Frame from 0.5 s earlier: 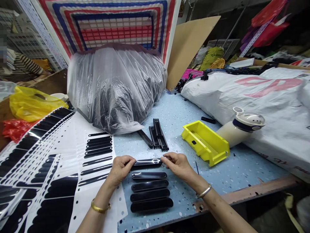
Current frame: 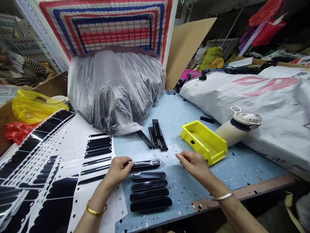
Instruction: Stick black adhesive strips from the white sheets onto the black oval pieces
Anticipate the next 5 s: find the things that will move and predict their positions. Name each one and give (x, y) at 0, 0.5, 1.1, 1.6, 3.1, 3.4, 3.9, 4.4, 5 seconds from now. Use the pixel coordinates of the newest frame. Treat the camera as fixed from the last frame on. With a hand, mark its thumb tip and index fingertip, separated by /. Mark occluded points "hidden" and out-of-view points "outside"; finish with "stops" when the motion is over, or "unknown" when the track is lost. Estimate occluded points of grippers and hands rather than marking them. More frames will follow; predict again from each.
black adhesive strip: (146, 163) (154, 164) (155, 165) (157, 167) (156, 167) (156, 166) (156, 166) (155, 166) (151, 163)
thin black pick tool: (193, 167) (191, 168) (173, 167) (163, 165) hidden hidden hidden (182, 161) (185, 166)
left hand: (132, 162)/(134, 165) (156, 168)/(157, 166) (156, 169)/(156, 170) (156, 171)/(155, 173) (156, 171)/(157, 171) (156, 171)/(157, 172) (157, 170)/(158, 171) (156, 169)/(160, 168) (146, 165)/(150, 162)
right hand: (174, 155)/(180, 165) (192, 168)/(189, 169) (175, 167)/(169, 168) (169, 164)/(164, 171) (161, 164)/(165, 164) (161, 165)/(165, 165) (162, 164)/(164, 169) (174, 161)/(173, 163) (160, 165)/(161, 168)

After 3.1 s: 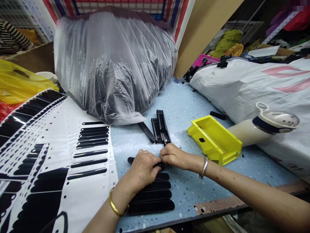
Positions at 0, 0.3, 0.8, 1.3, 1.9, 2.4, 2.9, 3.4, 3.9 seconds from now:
black adhesive strip: (159, 164) (159, 164) (159, 164) (157, 162) (153, 159) stops
left hand: (158, 168)/(160, 168) (158, 168)/(159, 169) (159, 167)/(161, 168) (158, 166)/(162, 165) (147, 161)/(152, 158) (144, 159)/(147, 162) stops
right hand: (165, 162)/(170, 163) (165, 163)/(170, 164) (167, 162)/(169, 169) (180, 159)/(178, 161) (163, 163)/(164, 166) (159, 160)/(162, 165) (162, 159)/(165, 164) (162, 159)/(166, 164) (161, 158)/(170, 165)

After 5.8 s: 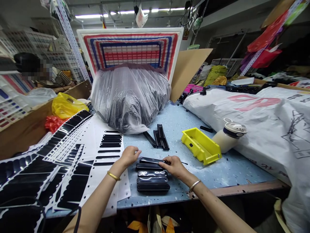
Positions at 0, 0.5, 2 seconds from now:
black oval piece: (152, 174) (148, 165) hidden
black oval piece: (152, 181) (148, 173) hidden
black oval piece: (153, 187) (147, 180) hidden
left hand: (142, 151)/(140, 156) (144, 186)/(141, 163) (138, 177)/(132, 171)
right hand: (160, 163)/(162, 167) (149, 175)/(152, 165) (149, 166)/(151, 160)

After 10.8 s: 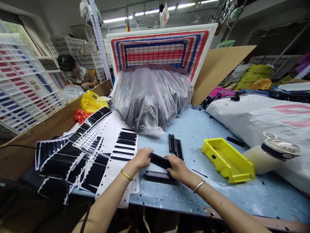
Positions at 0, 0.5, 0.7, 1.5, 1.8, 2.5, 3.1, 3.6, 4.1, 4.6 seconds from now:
perforated black oval piece: (161, 161) (161, 169) (161, 172) (164, 173) stops
perforated black oval piece: (179, 150) (179, 150) (179, 150) (183, 153) (166, 165) (165, 167) stops
perforated black oval piece: (172, 144) (172, 144) (172, 144) (172, 144) (172, 144) (171, 142) (174, 154) (164, 163) stops
left hand: (148, 159)/(154, 153) (147, 168)/(152, 167) (153, 181)/(152, 173) (160, 154)/(162, 148) (154, 159)/(161, 154) (155, 164)/(156, 161) (154, 152)/(159, 144) (156, 160)/(158, 165) (146, 137)/(149, 136) (141, 123)/(145, 114)
right hand: (169, 170)/(163, 160) (174, 174)/(170, 174) (179, 170)/(174, 172) (188, 165)/(181, 160) (175, 169)/(171, 173) (169, 145)/(172, 146) (179, 159)/(179, 164) (172, 162)/(175, 168) (176, 162)/(175, 168) (149, 137)/(154, 139)

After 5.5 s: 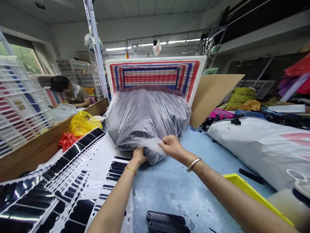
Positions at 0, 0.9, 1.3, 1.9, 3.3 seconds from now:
perforated black oval piece: (169, 228) (169, 228) (169, 228) (169, 228) outside
perforated black oval piece: (166, 218) (166, 218) (166, 218) (166, 218) (172, 229)
perforated black oval piece: hidden (164, 182) (168, 189) (166, 209) (171, 220)
left hand: (146, 155)/(146, 146) (150, 182)/(154, 176) (152, 175)/(153, 172) (149, 192)/(152, 195) (153, 212)/(156, 206)
right hand: (158, 144)/(165, 150) (166, 192)/(171, 191) (175, 197)/(179, 206) (176, 193)/(184, 208) (188, 205)/(177, 210)

